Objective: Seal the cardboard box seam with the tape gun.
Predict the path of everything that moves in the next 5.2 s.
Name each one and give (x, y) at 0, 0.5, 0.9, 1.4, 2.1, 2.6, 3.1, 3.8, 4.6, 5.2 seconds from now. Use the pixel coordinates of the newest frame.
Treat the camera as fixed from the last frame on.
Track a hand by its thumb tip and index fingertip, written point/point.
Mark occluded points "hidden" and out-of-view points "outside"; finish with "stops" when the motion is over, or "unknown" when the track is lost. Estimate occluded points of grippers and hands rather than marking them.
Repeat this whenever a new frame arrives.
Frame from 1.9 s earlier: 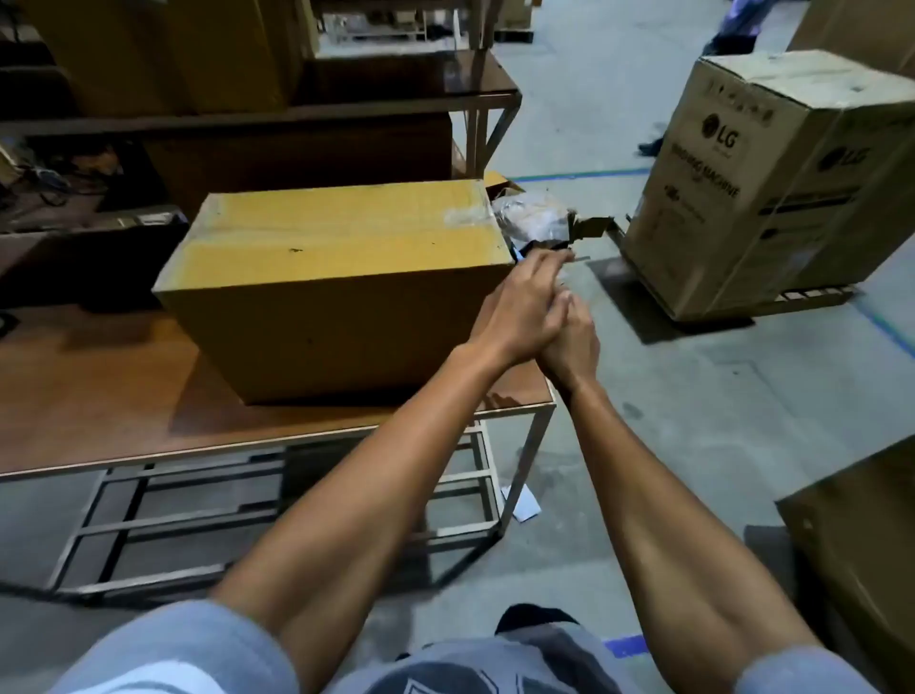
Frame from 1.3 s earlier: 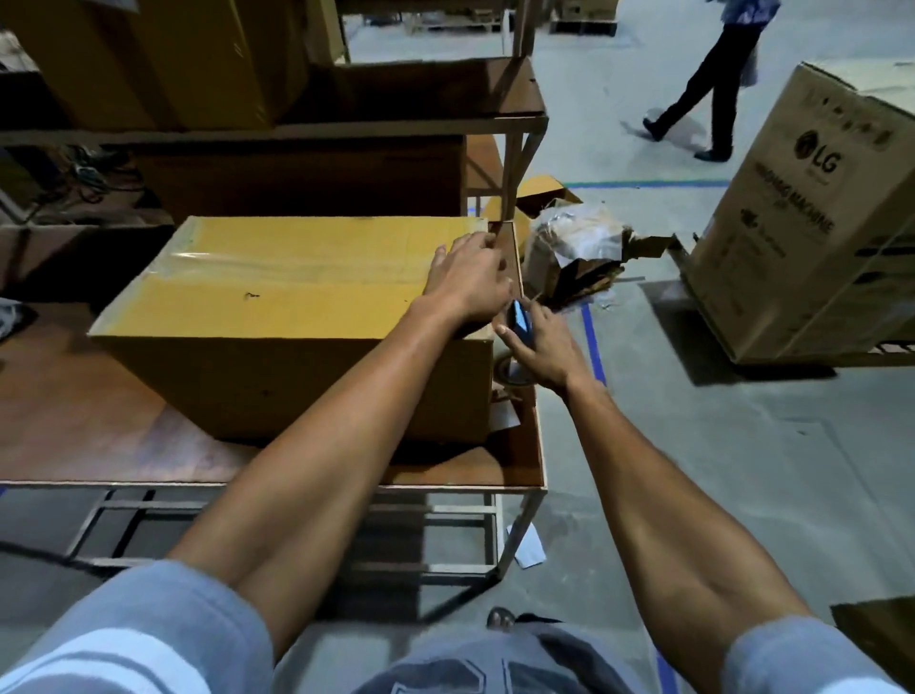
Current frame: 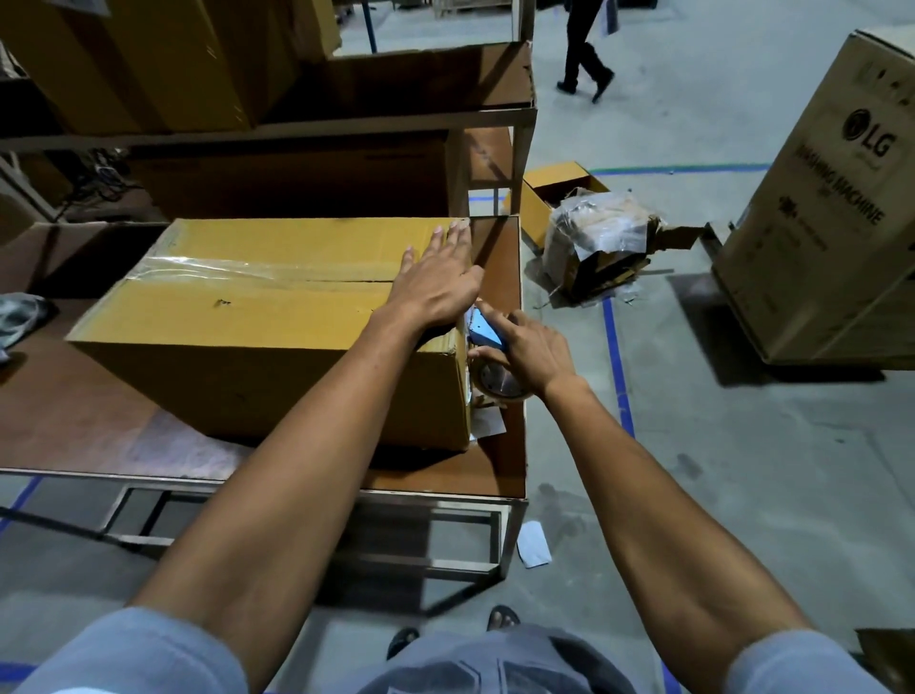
blue tape gun with clear tape roll: (492, 355) (496, 360) (492, 360) (493, 362) (489, 359) (491, 363) (492, 365) (492, 368) (504, 351) (546, 392)
left hand: (473, 265)/(462, 225) (471, 268)/(458, 228) (471, 266)/(460, 226) (472, 267)/(461, 227) (469, 273)/(458, 235) (477, 286)/(465, 236) (476, 283)/(464, 235) (476, 283)/(463, 237) (477, 282)/(464, 236) (482, 277)/(467, 232)
right hand: (473, 349)/(482, 295) (481, 343)/(499, 313) (475, 335)/(487, 312) (475, 338)/(487, 313) (485, 365)/(494, 317) (493, 372)/(489, 335) (493, 368)/(489, 335) (501, 372)/(489, 327) (509, 370)/(484, 330) (548, 409)/(517, 382)

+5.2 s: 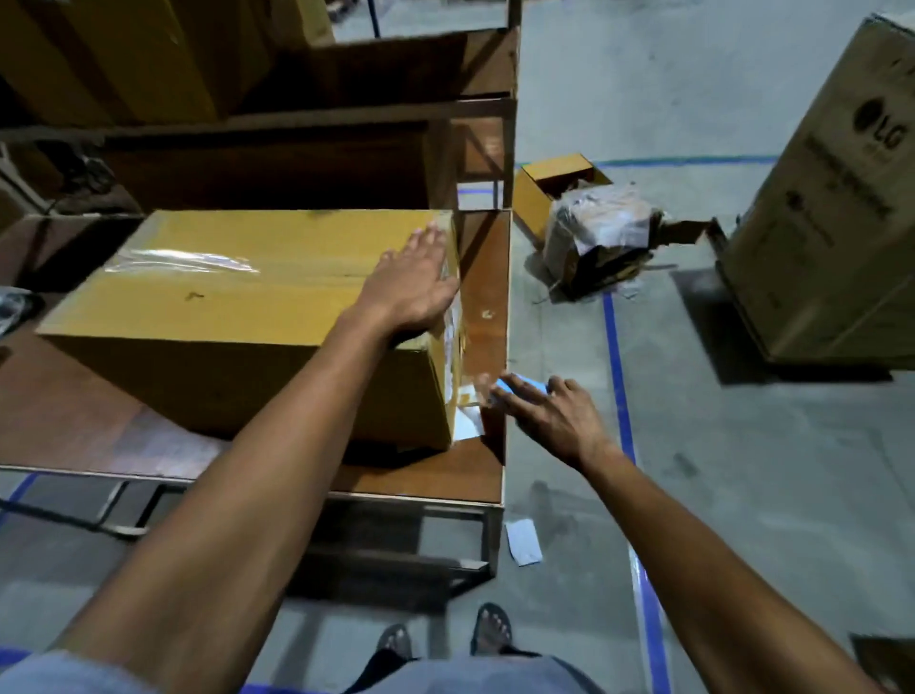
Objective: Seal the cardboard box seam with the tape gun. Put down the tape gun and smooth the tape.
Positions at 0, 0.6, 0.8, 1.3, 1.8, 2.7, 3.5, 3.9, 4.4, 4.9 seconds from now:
blue tape gun with clear tape roll: (523, 395) (480, 351) (469, 350) (456, 387) (367, 498) (260, 507) (208, 442) (218, 444) (212, 459) (185, 445)
left hand: (454, 276)/(440, 229) (447, 276)/(434, 225) (433, 269)/(419, 219) (400, 310)/(415, 277) (342, 473)/(355, 421) (222, 571)/(212, 488) (145, 467)/(165, 407) (164, 460)/(177, 407) (189, 470)/(195, 427) (347, 450)/(357, 417)
right hand: (525, 413)/(494, 384) (480, 355)/(469, 314) (469, 351)/(463, 296) (469, 386)/(472, 318) (366, 475)/(389, 425) (296, 489)/(308, 455) (234, 457)/(245, 440) (245, 452)/(272, 443) (285, 452)/(288, 443) (406, 423)/(398, 413)

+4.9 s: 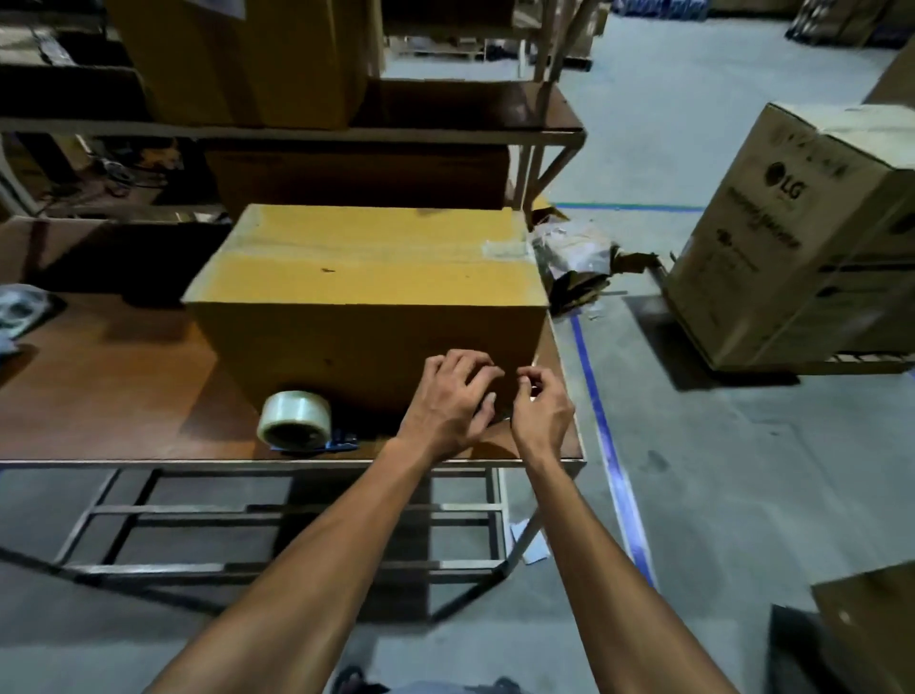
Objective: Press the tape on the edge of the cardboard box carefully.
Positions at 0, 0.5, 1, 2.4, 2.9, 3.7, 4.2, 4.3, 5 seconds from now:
left hand: (491, 400)/(495, 373) (563, 313)/(555, 298) (522, 243)/(522, 229) (513, 238)/(521, 227) (513, 240)/(523, 230) (542, 246)/(523, 228) (515, 233)/(518, 226) (510, 237)/(516, 226) (503, 243)/(516, 224)
right hand: (528, 380)/(519, 373) (561, 311)/(542, 322) (533, 275)/(523, 280) (532, 262)/(523, 274) (534, 267)/(537, 269) (526, 282)/(536, 290) (536, 273)/(522, 267) (536, 289)/(531, 268) (543, 287)/(533, 268)

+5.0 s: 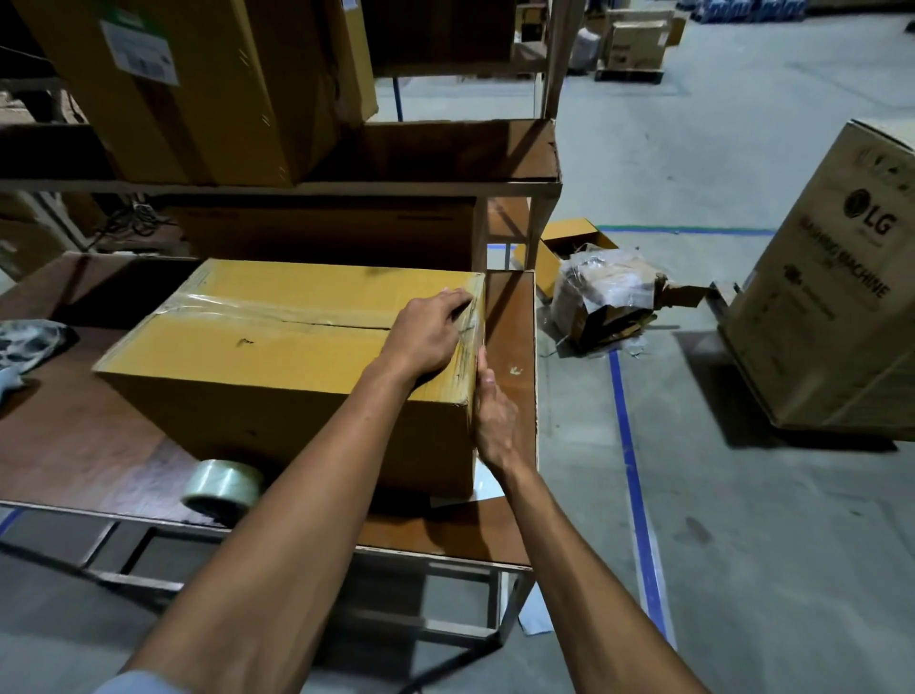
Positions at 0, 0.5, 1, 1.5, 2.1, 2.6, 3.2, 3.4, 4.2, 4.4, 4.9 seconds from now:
left hand: (443, 315)/(465, 291) (459, 339)/(466, 309) (455, 342)/(458, 309) (464, 354)/(461, 323) (478, 343)/(460, 334) (471, 357)/(458, 331) (468, 342)/(465, 311) (469, 347)/(463, 314) (467, 346)/(463, 310) (467, 347)/(462, 308) (475, 344)/(459, 308)
right hand: (484, 370)/(481, 343) (462, 347)/(473, 309) (464, 375)/(462, 356) (470, 357)/(475, 330) (486, 347)/(469, 312) (470, 341)/(460, 314) (475, 388)/(477, 331) (474, 402)/(478, 333) (461, 405)/(481, 340) (482, 413)/(479, 353) (455, 405)/(478, 343)

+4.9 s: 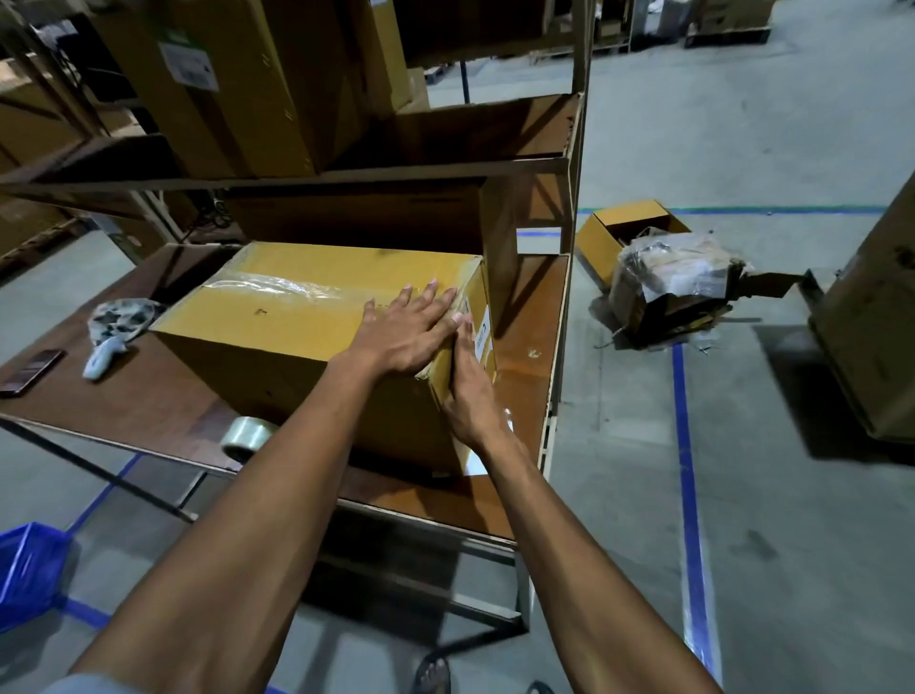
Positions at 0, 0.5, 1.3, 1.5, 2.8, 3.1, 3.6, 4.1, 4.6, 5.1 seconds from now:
blue tape gun with clear tape roll: (249, 439) (249, 439) (249, 439) (249, 439) (249, 439) (249, 439) (249, 439) (254, 449) (272, 444) (274, 444)
yellow-brown cardboard box: (329, 346) (329, 346) (329, 346) (329, 346) (329, 346) (344, 337) (351, 328) stops
left hand: (459, 317)/(452, 284) (448, 313)/(449, 283) (445, 311)/(448, 284) (443, 308)/(447, 284) (355, 294)/(386, 304) (282, 356)/(282, 324) (253, 374)/(253, 326) (240, 462)/(231, 409) (256, 462)/(247, 407) (257, 442)/(247, 412)
right hand: (442, 377)/(468, 317) (462, 377)/(472, 323) (438, 332)/(460, 301) (444, 353)/(464, 325) (371, 339)/(388, 298) (339, 391)/(340, 345) (338, 397)/(324, 330) (295, 468)/(321, 452) (302, 453)/(311, 457) (314, 456)/(317, 458)

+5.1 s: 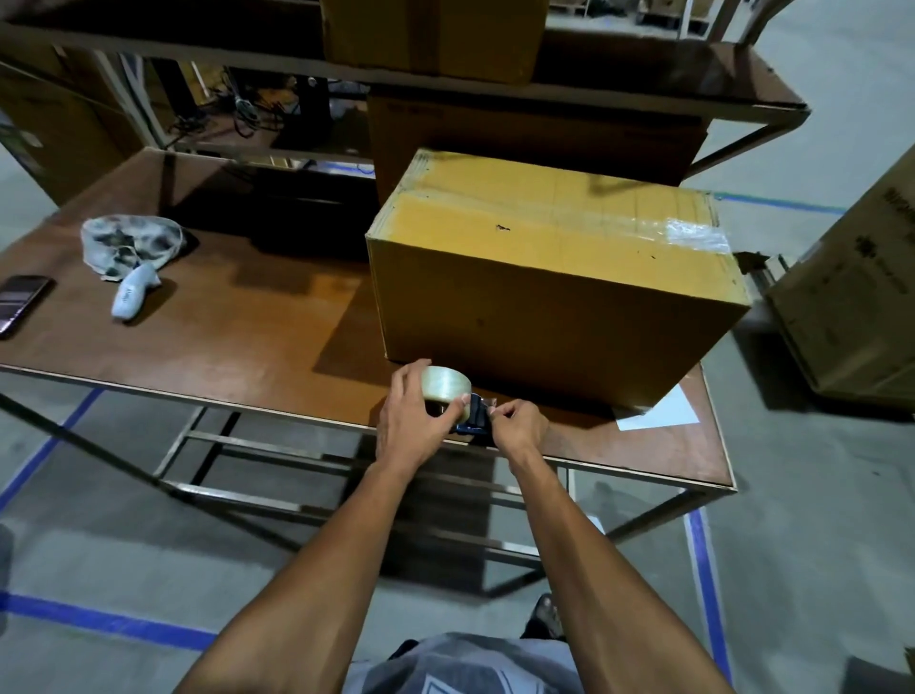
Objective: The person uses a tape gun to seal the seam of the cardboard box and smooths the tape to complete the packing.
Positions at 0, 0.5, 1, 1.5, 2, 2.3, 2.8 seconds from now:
blue tape gun with clear tape roll: (453, 399) (451, 399) (452, 399) (448, 394) (388, 384) (328, 365) (283, 323)
left hand: (466, 397)/(428, 363) (448, 386)/(419, 360) (444, 386)/(414, 355) (449, 400)/(414, 361) (390, 385)/(348, 357) (326, 363)/(289, 336) (276, 319)/(249, 295)
right hand: (497, 411)/(497, 414) (505, 413)/(505, 417) (508, 419)/(505, 418) (500, 404)/(496, 408) (436, 390)/(438, 392) (373, 385)/(379, 378) (326, 355)/(335, 340)

